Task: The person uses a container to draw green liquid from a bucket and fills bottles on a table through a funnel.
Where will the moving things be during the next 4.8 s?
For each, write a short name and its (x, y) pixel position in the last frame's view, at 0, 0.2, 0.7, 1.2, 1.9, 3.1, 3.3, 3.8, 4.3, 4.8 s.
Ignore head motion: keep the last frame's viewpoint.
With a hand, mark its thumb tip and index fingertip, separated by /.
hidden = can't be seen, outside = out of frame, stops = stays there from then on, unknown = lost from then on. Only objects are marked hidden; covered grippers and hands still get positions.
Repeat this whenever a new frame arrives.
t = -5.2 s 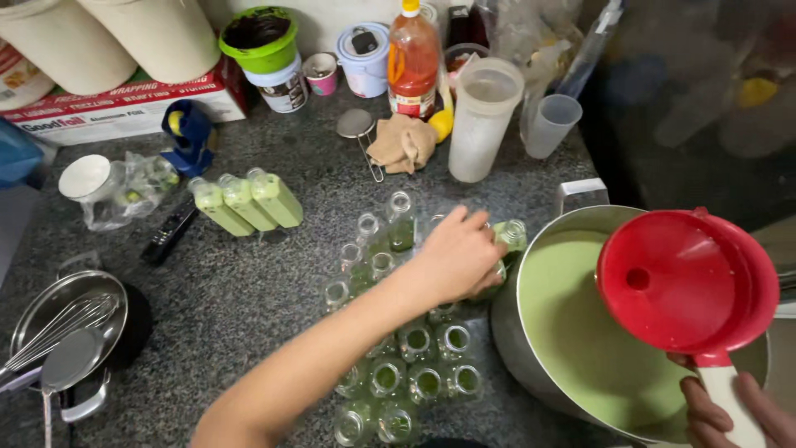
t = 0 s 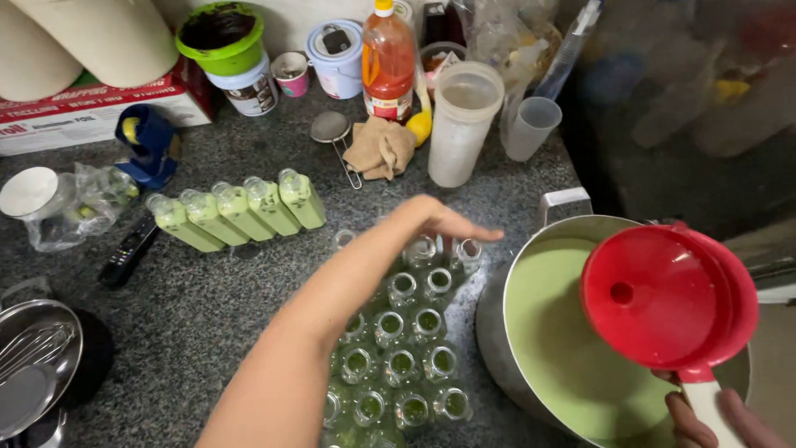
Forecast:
red plastic funnel: hidden (655, 295) (648, 290) (646, 296) (639, 289) (646, 283) (634, 285) (641, 253) (580, 247) (520, 197)
red scoop with white handle: hidden (740, 315) (730, 312) (723, 318) (725, 304) (754, 319) (744, 326) (651, 330) (619, 309) (613, 306)
cluster of open clear bottles: (396, 339) (398, 339) (385, 340) (395, 337) (427, 358) stops
left hand: (507, 232)/(488, 235) (504, 235)/(481, 248) (289, 204)/(336, 204) (370, 208)/(408, 241) (276, 335)/(314, 310) (334, 380)/(336, 338) (521, 320)/(502, 255) (561, 262)/(574, 198) (507, 260)/(513, 190) (459, 218)/(451, 161)

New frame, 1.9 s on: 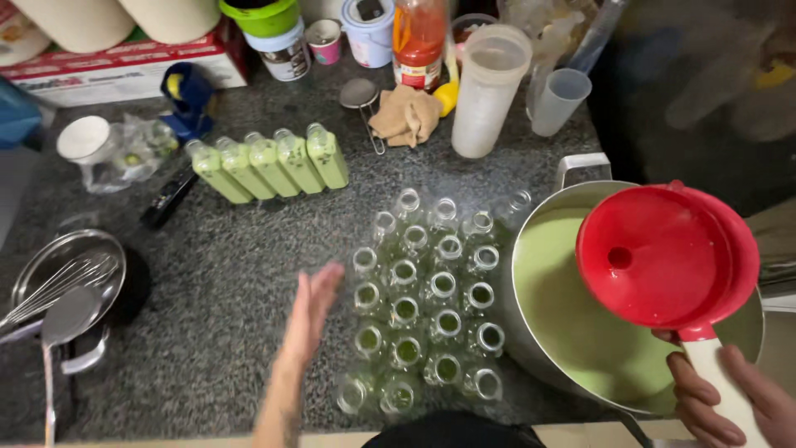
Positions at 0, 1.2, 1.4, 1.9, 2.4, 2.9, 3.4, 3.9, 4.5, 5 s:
red plastic funnel: (654, 256) (674, 252) (660, 254) (677, 212) (608, 200) (546, 152) (535, 168) (537, 181) stops
red scoop with white handle: (741, 268) (769, 278) (757, 285) (662, 293) (633, 275) (625, 270) (737, 203) (728, 144) (673, 128) (663, 122)
left hand: (297, 275)/(333, 262) (350, 284)/(354, 250) (527, 246)/(515, 192) (573, 206)/(592, 147) (520, 200)/(532, 137) (477, 164)/(474, 112) (487, 174)/(483, 140) (495, 180)/(482, 147) (491, 183)/(477, 147) (478, 178)/(463, 144)
right hand: (734, 352)/(665, 342) (746, 349)/(673, 339) (732, 355)/(661, 340) (686, 332)/(674, 353) (620, 334)/(630, 354) (688, 341)/(659, 352) (785, 315)/(753, 321) (756, 244)/(736, 260) (692, 220)/(687, 238) (680, 209)/(672, 228)

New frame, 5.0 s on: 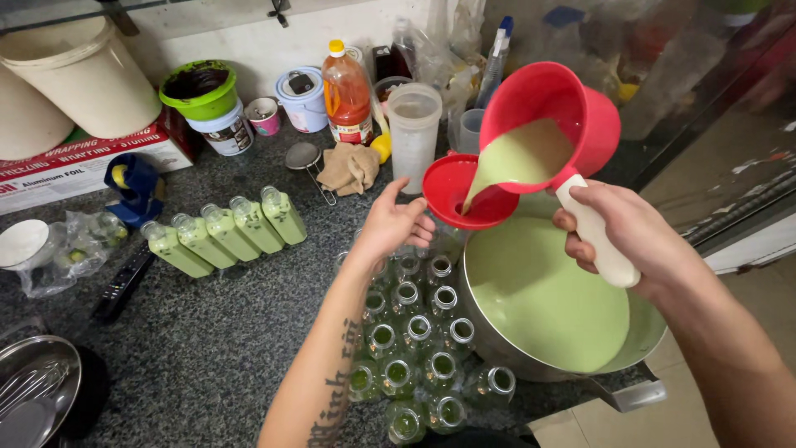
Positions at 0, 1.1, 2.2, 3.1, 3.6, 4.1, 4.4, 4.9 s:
red scoop with white handle: (545, 129) (541, 122) (532, 118) (524, 119) (519, 120) stops
right hand: (575, 190)/(575, 205) (568, 184)/(563, 197) (562, 181)/(560, 196) (555, 180)/(554, 196) (551, 180)/(553, 197) (549, 182)/(547, 196) (547, 183)/(545, 198) (553, 185)/(551, 200)

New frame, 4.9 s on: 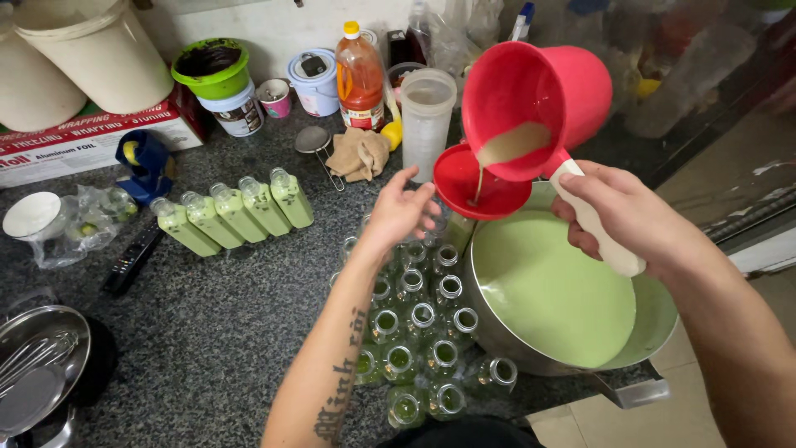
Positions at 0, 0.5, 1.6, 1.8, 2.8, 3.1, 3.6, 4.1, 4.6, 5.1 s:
red plastic funnel: (481, 183) (478, 172) (437, 186) (441, 198) stops
red scoop with white handle: (532, 109) (606, 142) (554, 255) (565, 246) (558, 148) (537, 142) (532, 132) (523, 127) (526, 122) (530, 115)
left hand: (433, 184)/(415, 165) (450, 189)/(433, 156) (403, 204)/(390, 165) (409, 213)/(395, 177) (416, 212)/(399, 182) (421, 209)/(397, 181) (397, 196)/(378, 181) (388, 197)/(373, 184) stops
right hand: (568, 176)/(565, 192) (654, 217)/(639, 233) (599, 292)/(600, 308) (619, 288)/(595, 301) (607, 216)/(599, 233) (587, 208)/(583, 224) (576, 200)/(574, 214) (568, 195)/(565, 211) (570, 192)/(567, 209) (570, 186)/(570, 202)

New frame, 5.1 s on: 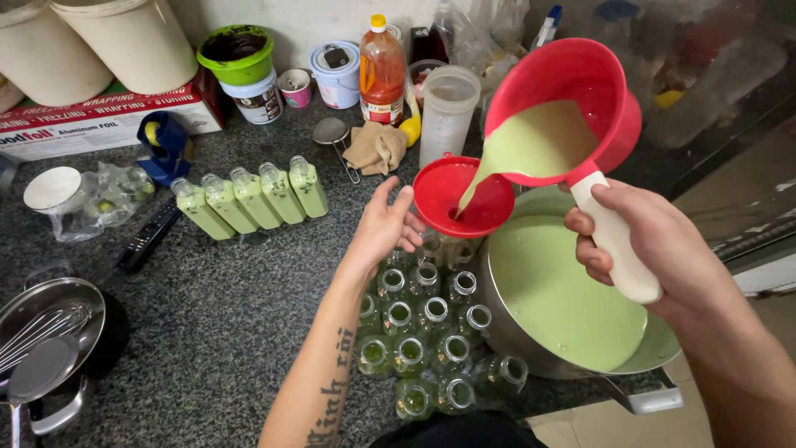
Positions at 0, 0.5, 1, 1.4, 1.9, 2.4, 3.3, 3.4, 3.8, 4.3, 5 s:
red scoop with white handle: (562, 115) (559, 113) (558, 109) (555, 107) (550, 105) (545, 105) (541, 102) (541, 103) (540, 103) (540, 102) (558, 92)
left hand: (408, 188)/(393, 175) (407, 187)/(392, 176) (406, 187)/(392, 176) (405, 187)/(392, 177) (406, 187)/(392, 176) (403, 185)/(391, 174) (403, 185)/(391, 175) (403, 185)/(391, 175) (404, 186)/(391, 175) (408, 188)/(392, 174) (434, 201)/(402, 175)
right hand: (598, 187)/(597, 203) (595, 184)/(590, 199) (593, 183)/(590, 199) (590, 183)/(585, 197) (587, 182)/(582, 197) (583, 182)/(576, 196) (579, 180)/(573, 195) (580, 181)/(573, 194) (579, 181)/(571, 196) (580, 180)/(572, 195) (609, 173)/(603, 194)

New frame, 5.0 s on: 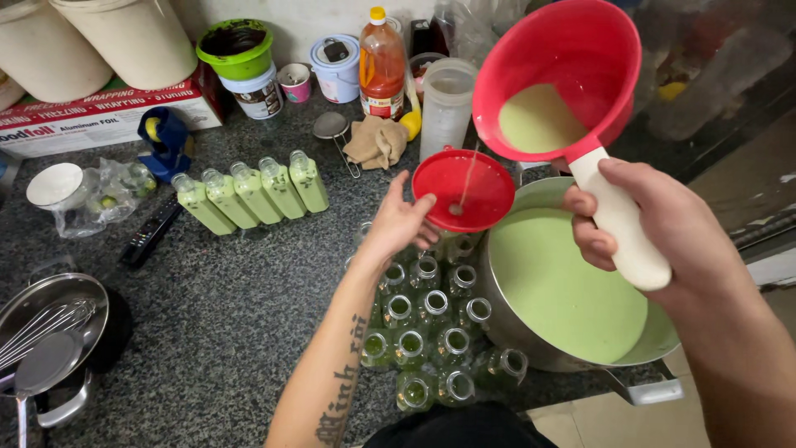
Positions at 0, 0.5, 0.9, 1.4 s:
red plastic funnel: (463, 192) (460, 171) (458, 178) (456, 178)
red scoop with white handle: (557, 82) (587, 89) stops
left hand: (434, 194)/(402, 169) (422, 190)/(413, 157) stops
right hand: (608, 164)/(602, 185) (640, 176)/(631, 199) stops

